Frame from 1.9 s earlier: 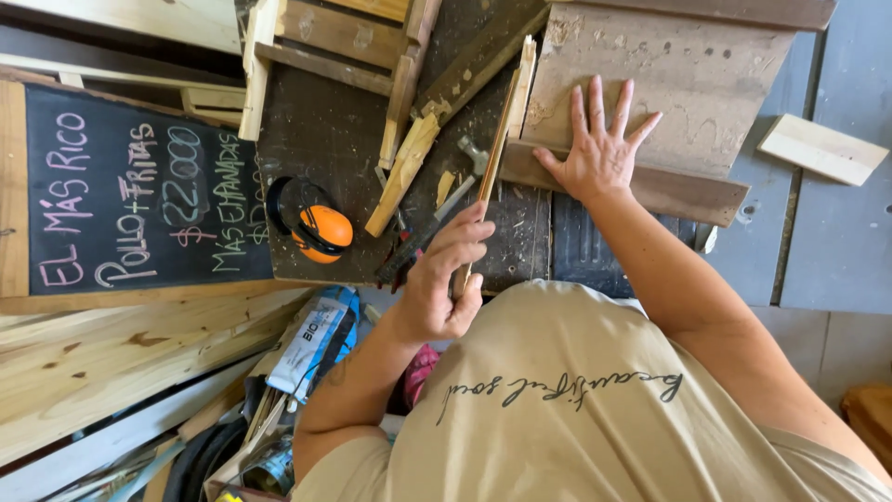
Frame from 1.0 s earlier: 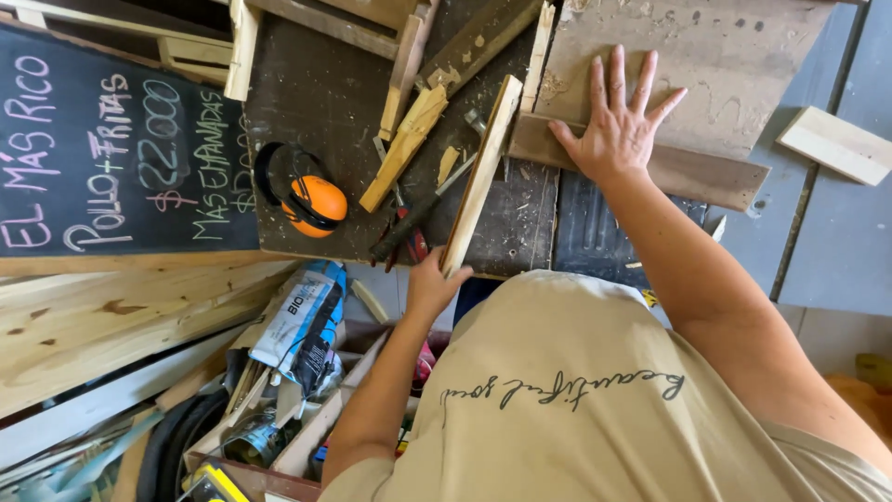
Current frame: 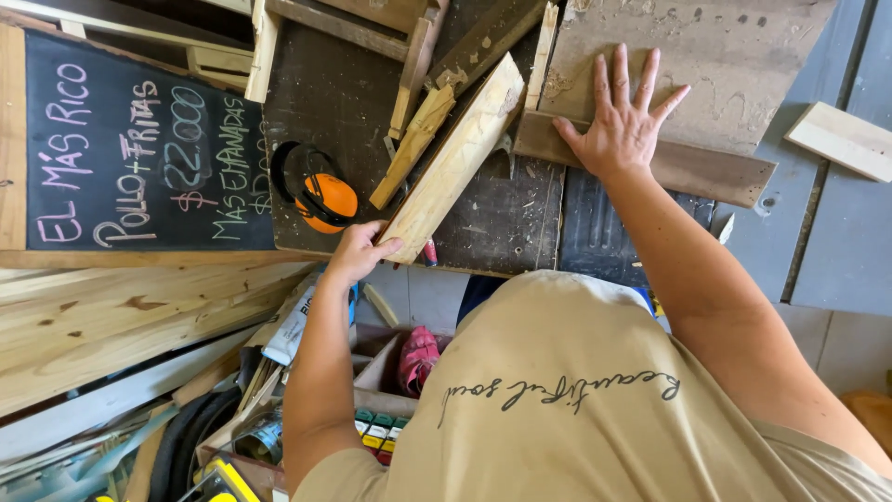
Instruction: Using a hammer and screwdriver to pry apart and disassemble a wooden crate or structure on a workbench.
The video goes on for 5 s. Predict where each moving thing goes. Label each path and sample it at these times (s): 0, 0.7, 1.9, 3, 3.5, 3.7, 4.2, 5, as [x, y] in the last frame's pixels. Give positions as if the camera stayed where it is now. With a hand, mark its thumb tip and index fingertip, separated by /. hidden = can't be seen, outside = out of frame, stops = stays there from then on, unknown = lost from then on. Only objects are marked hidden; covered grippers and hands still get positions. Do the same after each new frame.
wide pale wooden plank: [453, 158] [458, 152] [425, 120] [891, 157] [862, 176] [855, 191] stops
brown wooden crate panel: [676, 77] [676, 77] [676, 77] [676, 77] [676, 77] [674, 65] [663, 71] [655, 50]
left hand: [402, 243]/[401, 231] [449, 156]/[433, 164] [417, 86]/[404, 115] [541, 133]/[541, 138] [535, 159]/[529, 140] [543, 164]/[546, 117] [562, 174]/[590, 120] [616, 207]/[656, 126]
right hand: [550, 121]/[599, 54] [548, 116]/[599, 50] [549, 115]/[598, 54] outside [875, 196]/outside [728, 204]/[789, 148] [700, 219]/[745, 163] [660, 227]/[704, 159]

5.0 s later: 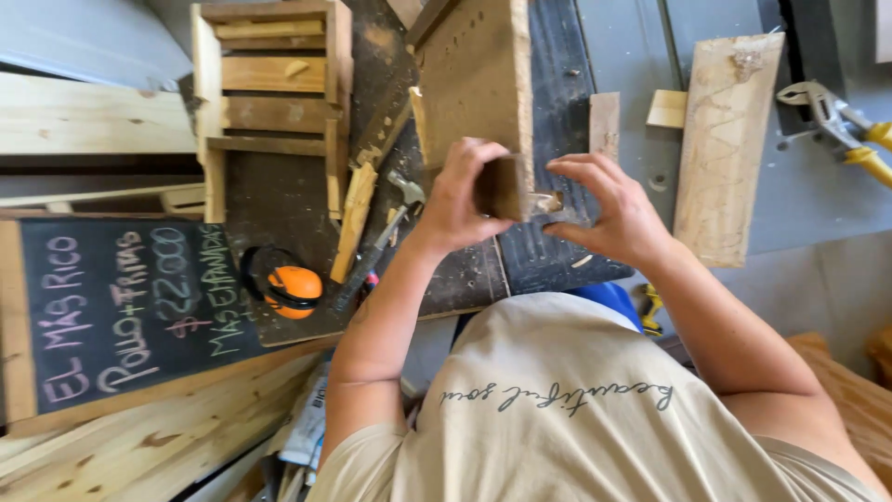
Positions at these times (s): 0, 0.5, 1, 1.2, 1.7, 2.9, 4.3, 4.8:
brown wooden crate panel: [478, 98] [419, 124] [421, 151] [418, 158] [483, 124] [544, 84] [579, 101] [536, 105]
left hand: [513, 221]/[506, 151] [466, 234]/[412, 165] [466, 255]/[420, 188] [464, 255]/[420, 186] [432, 231]/[421, 201] [383, 267]/[365, 259] [426, 233]/[400, 201] [421, 180]/[411, 178]
right hand: [548, 227]/[551, 164] [476, 216]/[476, 191] [479, 231]/[471, 211] [464, 245]/[465, 202] [489, 111]/[501, 92] [556, 168]/[570, 105] [520, 126]/[492, 110] [516, 270]/[497, 219]

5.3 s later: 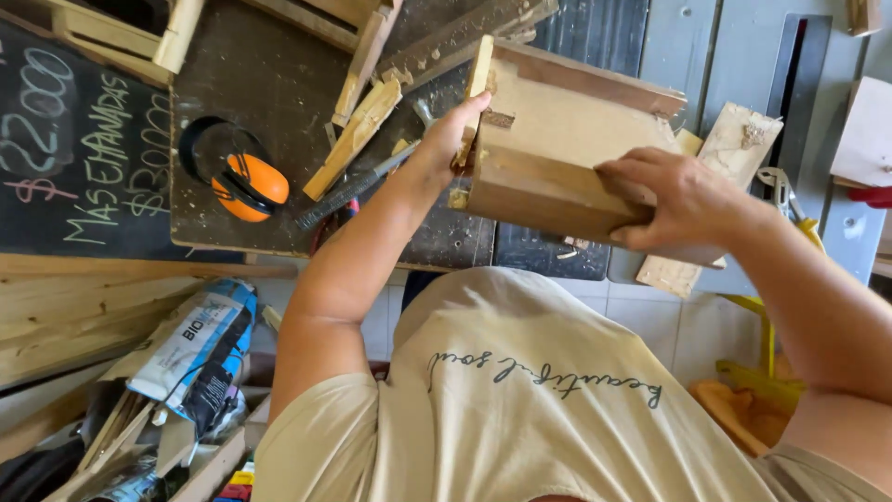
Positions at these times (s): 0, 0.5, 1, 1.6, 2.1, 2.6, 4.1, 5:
brown wooden crate panel: [578, 151] [624, 129] [604, 89] [629, 97] [633, 101] [606, 90] [605, 77] [618, 77]
red-handled screwdriver: [351, 204] [351, 204] [351, 204] [351, 204] [351, 204] [351, 204] [364, 208] [476, 178]
small splintered wood piece: hidden hidden [459, 98] [471, 105] [470, 104] [454, 81] stops
left hand: [491, 91]/[504, 124] [465, 105]/[478, 170] [475, 124]/[457, 82] [481, 108]/[477, 101] [477, 104]/[478, 101] [370, 153]/[353, 135] [377, 247]/[370, 255] [482, 209]/[476, 215]
right hand: [619, 237]/[601, 165] [645, 131]/[619, 100] [560, 102]/[571, 32] [536, 117]/[588, 66] [544, 120]/[594, 68] [545, 105]/[595, 56] [530, 85]/[584, 42] [517, 95]/[570, 49]

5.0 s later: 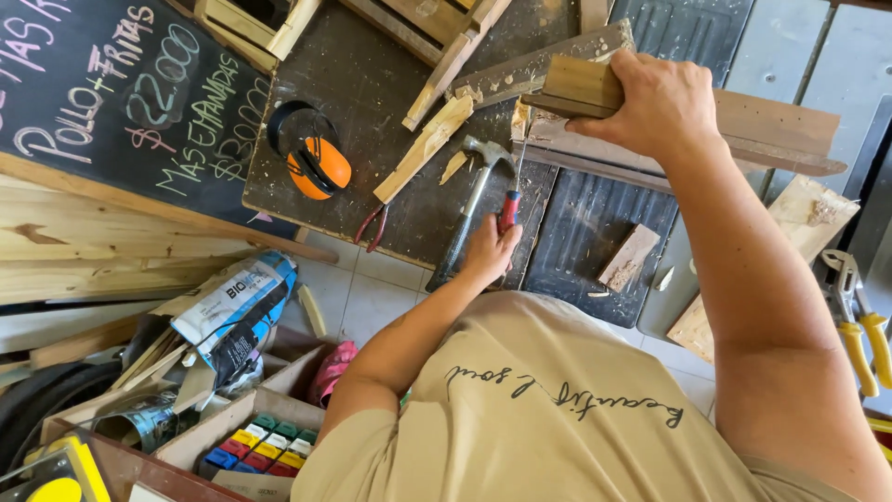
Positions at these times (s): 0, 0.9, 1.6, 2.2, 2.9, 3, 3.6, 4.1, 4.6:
brown wooden crate panel: [676, 128] [665, 130] [659, 137] [655, 136] [633, 131] [633, 126] [637, 136] [649, 131] [642, 126]
red-handled screwdriver: [513, 192] [484, 170] [495, 162] [477, 145] [463, 181] [442, 199] hidden hidden hidden
left hand: [517, 228]/[510, 233] [469, 227]/[482, 195] [483, 212]/[476, 185] [442, 192]/[460, 164] [435, 219]/[443, 199] [420, 238]/[418, 215] [484, 150]/[459, 131] [536, 64]/[528, 76] [508, 92]/[513, 87]
right hand: [568, 126]/[628, 92] [592, 138]/[642, 101] [583, 140]/[633, 103] [592, 140]/[634, 107] [597, 126]/[640, 95] [599, 123]/[643, 93] [587, 127]/[634, 100] [577, 124]/[628, 94] [583, 130]/[630, 101]

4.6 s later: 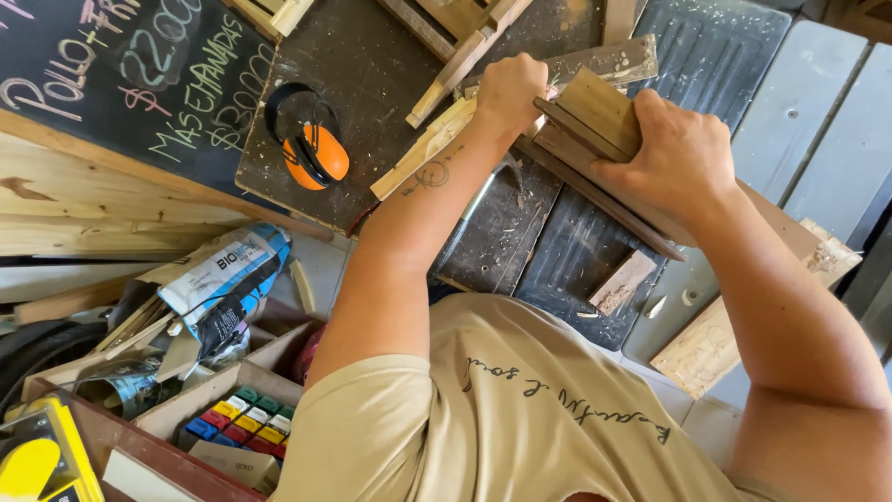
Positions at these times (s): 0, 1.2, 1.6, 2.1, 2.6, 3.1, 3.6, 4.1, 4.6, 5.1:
brown wooden crate panel: [655, 167] [630, 125] [612, 142] [600, 152] [583, 159] [631, 125] [632, 112] [614, 135] [630, 135] [635, 152]
red-handled screwdriver: hidden hidden hidden hidden hidden hidden [377, 230] [377, 230] [422, 207] [334, 138]
left hand: [522, 101]/[528, 98] [515, 67]/[550, 36] [623, 81]/outside [625, 191]/[634, 45] [526, 200]/[516, 120] [478, 111]/[484, 67] [538, 120]/[525, 77] [438, 155]/[425, 153] [400, 239]/[391, 223] [363, 114]/[348, 99]
right hand: [594, 163]/[647, 139] [686, 257]/[771, 252] [565, 252]/[620, 261] [537, 235]/[564, 233] [582, 188]/[625, 99] [654, 127]/[691, 56] [643, 118]/[677, 54] [630, 131]/[661, 67] [610, 131]/[651, 80] [602, 147]/[639, 98]

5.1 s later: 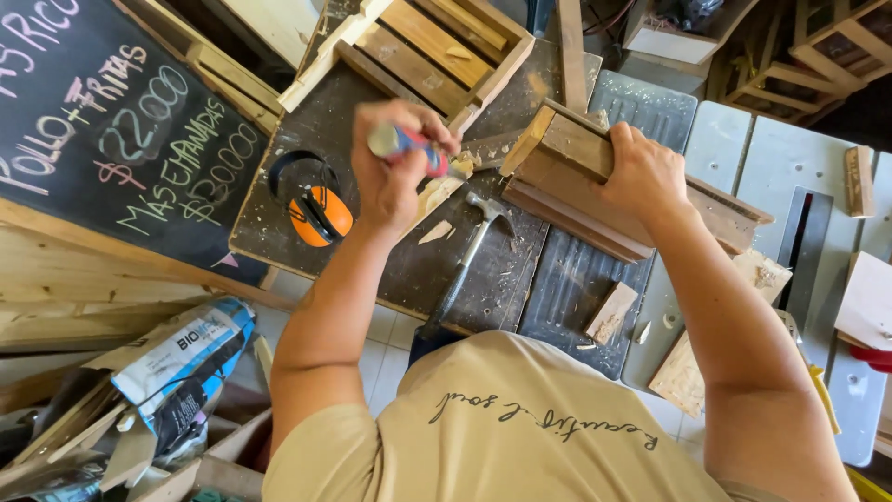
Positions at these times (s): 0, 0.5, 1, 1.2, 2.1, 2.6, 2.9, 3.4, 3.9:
red-handled screwdriver: [429, 159] [596, 51] outside outside outside [703, 5] [692, 26] [523, 38] [415, 179]
left hand: [431, 149]/[422, 135] [587, 36]/[602, 53] outside/[616, 34] outside/[621, 9] [732, 54]/[692, 64] [745, 67]/[705, 75] [740, 68]/[709, 76] [551, 5]/[545, 21] [366, 199]/[360, 194]
right hand: [593, 186]/[616, 147] [595, 194]/[606, 159] [586, 202]/[603, 161] [581, 205]/[602, 161] [577, 201]/[596, 146] [587, 198]/[600, 155] [586, 200]/[602, 157] [592, 197]/[616, 163] [598, 177]/[627, 142]

